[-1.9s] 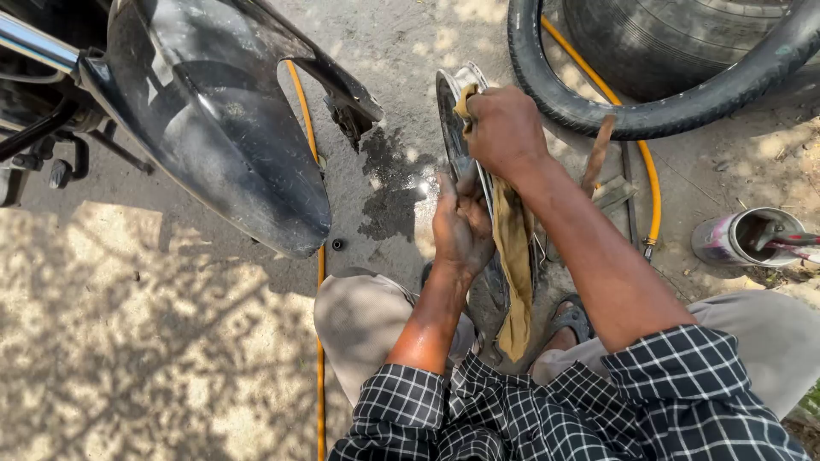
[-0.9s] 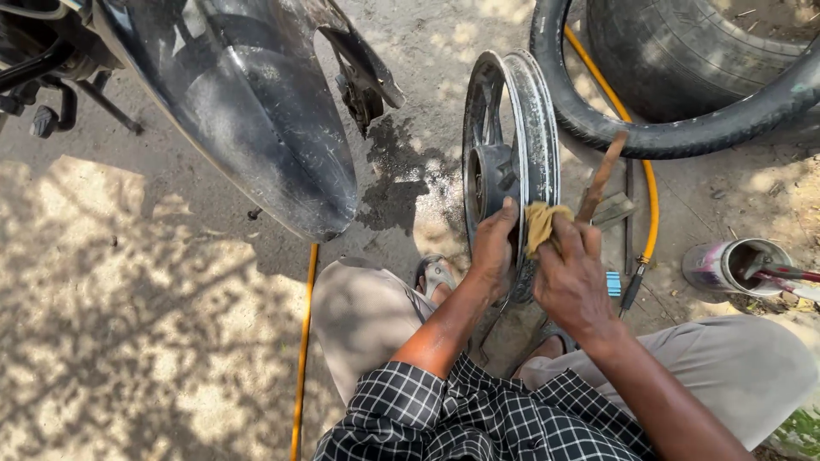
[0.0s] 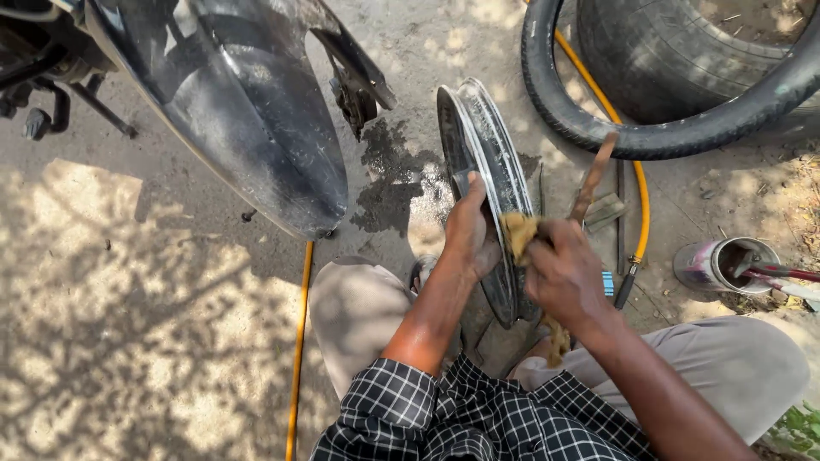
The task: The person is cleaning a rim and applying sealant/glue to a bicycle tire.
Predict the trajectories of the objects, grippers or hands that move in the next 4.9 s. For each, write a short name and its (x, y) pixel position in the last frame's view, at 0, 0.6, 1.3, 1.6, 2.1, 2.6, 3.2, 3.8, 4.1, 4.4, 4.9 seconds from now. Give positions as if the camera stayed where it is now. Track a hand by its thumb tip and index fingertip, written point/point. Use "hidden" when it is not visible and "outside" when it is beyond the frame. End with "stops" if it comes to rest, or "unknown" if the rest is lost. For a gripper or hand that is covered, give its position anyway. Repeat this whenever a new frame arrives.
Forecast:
black alloy wheel rim: (489, 199) (492, 199) (490, 177) (488, 197) (477, 177) (490, 217) (467, 163) (509, 190) (504, 182) (502, 169) (491, 182)
tan cleaning rag: (523, 241) (524, 259) (527, 270) (519, 255) (509, 259) (521, 331) (498, 276) (533, 269) (527, 276) (529, 257) (520, 255)
left hand: (474, 175)/(512, 182) (473, 173)/(504, 180) (473, 169)/(504, 175) (469, 171)/(499, 171) (471, 189)/(501, 197) (452, 173)/(485, 174) (449, 176)/(481, 174) (497, 211)/(519, 199) (495, 200)/(520, 194) (500, 197)/(527, 193) (484, 184)/(510, 191)
right hand: (530, 254)/(527, 248) (531, 278)/(529, 261) (518, 215)/(512, 188) (518, 263)/(520, 246) (511, 220)/(508, 198) (530, 343)/(526, 333) (499, 237)/(482, 204) (541, 301)/(540, 261) (550, 290)/(545, 260) (532, 177)/(523, 162) (540, 260)/(530, 243)

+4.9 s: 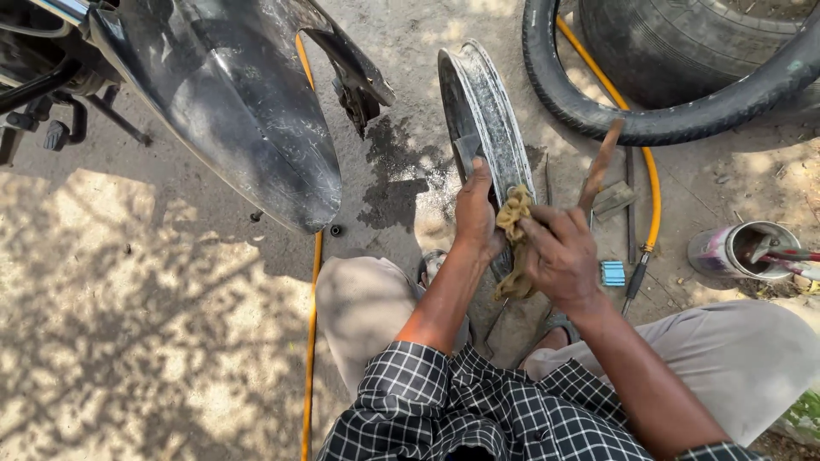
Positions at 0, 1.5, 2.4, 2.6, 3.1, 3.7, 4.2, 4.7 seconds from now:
black alloy wheel rim: (487, 160) (491, 159) (492, 177) (500, 187) (498, 175) (496, 184) (509, 166) (495, 184)
tan cleaning rag: (514, 230) (511, 237) (523, 233) (491, 155) (519, 258) (521, 297) (535, 228) (503, 178)
left hand: (480, 162)/(507, 168) (480, 165)/(510, 170) (475, 144)/(490, 148) (472, 154)/(499, 146) (477, 146)/(496, 141) (471, 150)/(493, 150) (494, 200)/(521, 203) (482, 172)/(514, 169)
right hand: (534, 236)/(523, 219) (525, 243)/(517, 230) (529, 236)/(525, 227) (505, 163)/(496, 149) (524, 254)/(529, 245) (531, 307)/(534, 295) (546, 239)/(549, 219) (519, 194)/(508, 176)

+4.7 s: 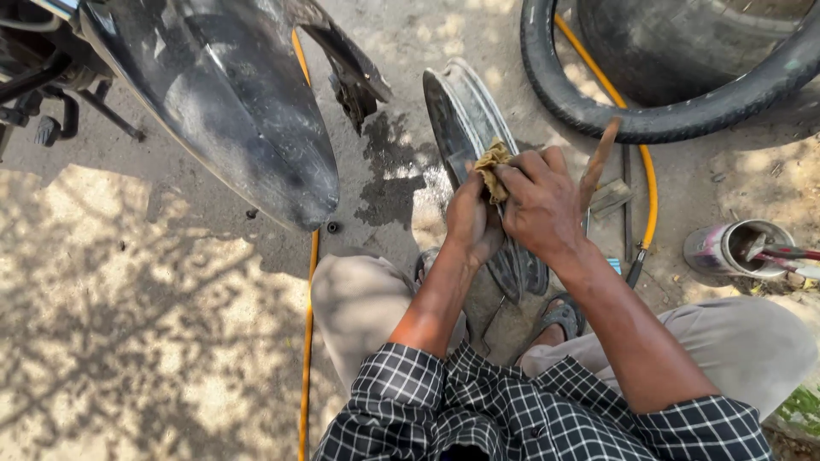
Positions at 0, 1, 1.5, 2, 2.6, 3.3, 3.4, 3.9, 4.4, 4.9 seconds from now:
black alloy wheel rim: (484, 177) (484, 167) (487, 174) (474, 154) (485, 168) (466, 136) (460, 154) (477, 152) (494, 187) (481, 175)
tan cleaning rag: (492, 170) (513, 227) (525, 286) (498, 167) (539, 214) (506, 202) (496, 162) (506, 228) (472, 134) (525, 299)
left hand: (471, 165)/(503, 162) (471, 149)/(499, 155) (467, 147)/(499, 153) (465, 153)/(495, 154) (471, 145)/(508, 148) (490, 184)/(493, 166) (483, 176)/(509, 171) (457, 159)/(503, 161) (458, 160)/(491, 147) (463, 153)/(494, 149)
right hand: (508, 186)/(497, 168) (522, 241)/(520, 228) (525, 286)/(530, 276) (504, 189)/(498, 169) (567, 185)/(565, 162) (517, 190)/(520, 175) (501, 131)/(495, 93) (513, 267)/(507, 219) (492, 112)/(460, 82) (537, 307)/(524, 294)

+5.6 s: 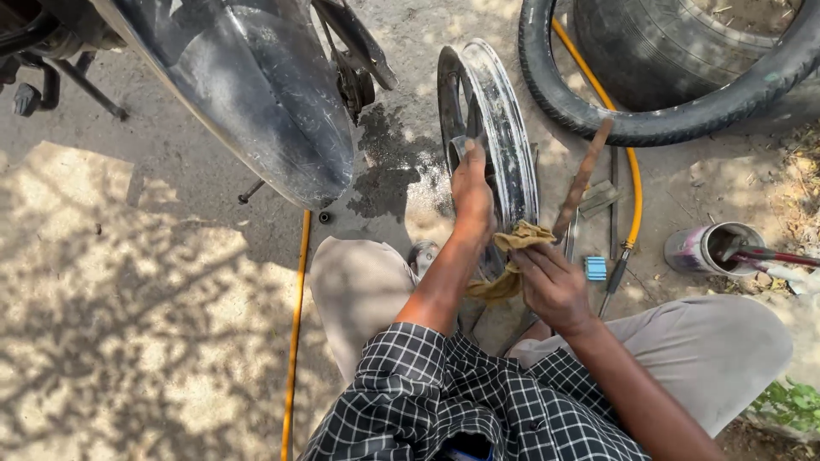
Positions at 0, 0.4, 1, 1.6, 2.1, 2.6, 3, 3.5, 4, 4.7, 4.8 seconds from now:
black alloy wheel rim: (491, 156) (483, 134) (498, 156) (502, 142) (498, 166) (477, 162) (498, 171) (487, 153) (495, 189) (499, 176) (499, 167)
tan cleaning rag: (515, 254) (516, 201) (515, 251) (513, 235) (513, 209) (505, 201) (516, 266) (514, 200) (526, 300) (515, 284) (518, 272)
left hand: (470, 142)/(484, 137) (494, 173)/(520, 173) (487, 144)/(522, 149) (493, 165)/(523, 193) (475, 149)/(519, 144) (476, 158)/(503, 154) (478, 140)/(507, 151) (496, 173)/(528, 173) (461, 149)/(524, 155) (464, 145)/(522, 151) (468, 160)/(511, 161)
right hand: (527, 262)/(516, 248) (527, 185)/(514, 166) (535, 255)/(523, 240) (535, 240)/(522, 220) (520, 194)/(514, 162) (504, 160)/(492, 133) (523, 274)/(519, 258) (524, 180)/(513, 162) (532, 325)/(521, 307) (525, 274)/(525, 262) (537, 285)/(528, 270)

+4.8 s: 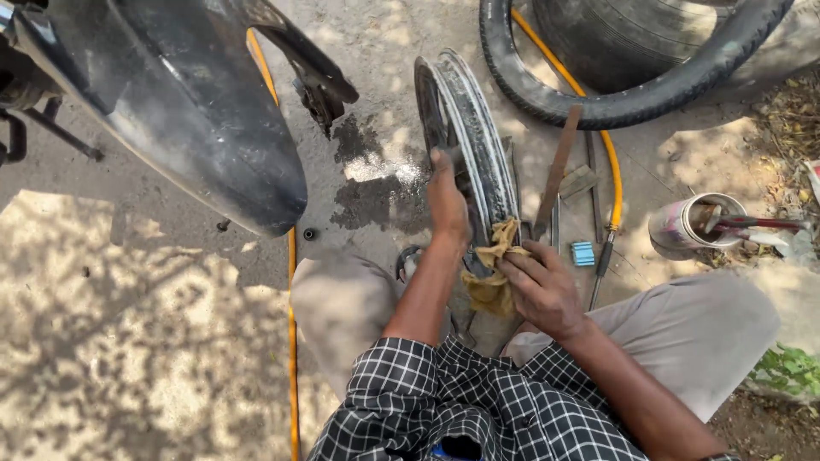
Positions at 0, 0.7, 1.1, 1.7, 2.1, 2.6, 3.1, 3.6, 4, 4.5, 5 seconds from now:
black alloy wheel rim: (469, 160) (474, 196) (480, 182) (477, 166) (455, 138) (473, 170) (469, 180) (475, 184) (471, 163) (416, 206) (341, 205)
tan cleaning rag: (495, 266) (472, 189) (521, 296) (486, 250) (497, 207) (508, 258) (485, 193) (617, 238) (600, 208) (587, 212) (582, 220)
left hand: (436, 156)/(481, 153) (457, 171)/(492, 163) (459, 147)/(498, 150) (454, 140)/(493, 152) (456, 155)/(502, 155) (424, 138)/(473, 129) (427, 146)/(475, 123) (518, 146)/(472, 115) (477, 144)/(461, 111) (371, 196)/(368, 155) (269, 199)/(269, 174)
right hand: (515, 278)/(503, 263) (485, 156)/(472, 134) (518, 310)/(514, 295) (502, 250)/(493, 232) (512, 191)/(499, 175) (507, 263)/(510, 253) (480, 150)/(469, 136) (650, 227)/(648, 208) (623, 213)/(617, 204) (611, 216)/(605, 208) (606, 227)/(599, 216)

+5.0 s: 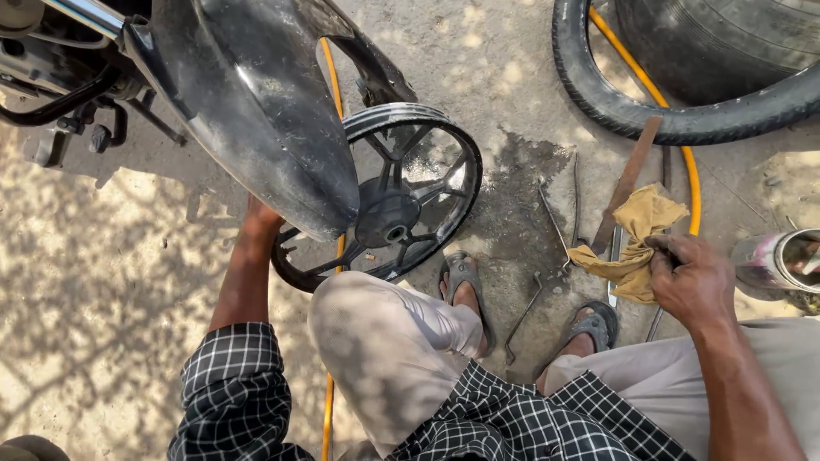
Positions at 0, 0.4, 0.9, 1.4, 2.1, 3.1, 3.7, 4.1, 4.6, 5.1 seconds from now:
black alloy wheel rim: (381, 205) (387, 194) (373, 180) (345, 165) stops
tan cleaning rag: (633, 243) (645, 253) (700, 259) (544, 220) (595, 250) (644, 277) (712, 140) (637, 211) (612, 286) (639, 307)
narrow black tire: (702, 36) (702, 36) (702, 36) (702, 36) (702, 36) (702, 36) outside outside (622, 58) (629, 40)
long rusty flat file: (628, 179) (628, 179) (628, 179) (628, 179) (628, 179) (652, 286) (661, 276) stops
left hand: (307, 203)/(308, 180) (273, 184)/(268, 168) (313, 174)/(302, 159) (504, 213)/(551, 219) (541, 130)/(545, 122) (545, 121)/(549, 124) (528, 121)/(529, 128) (528, 132)/(532, 136) (511, 125)/(520, 124) (509, 103)/(520, 105)
right hand: (660, 254)/(654, 241) (672, 258)/(667, 243) (732, 263)/(739, 243) (522, 261)/(547, 226) (599, 225)/(624, 227) (650, 245)/(666, 260) (725, 104)/(764, 116) (661, 172)/(667, 172) (631, 256)/(638, 253) (669, 276)/(677, 294)

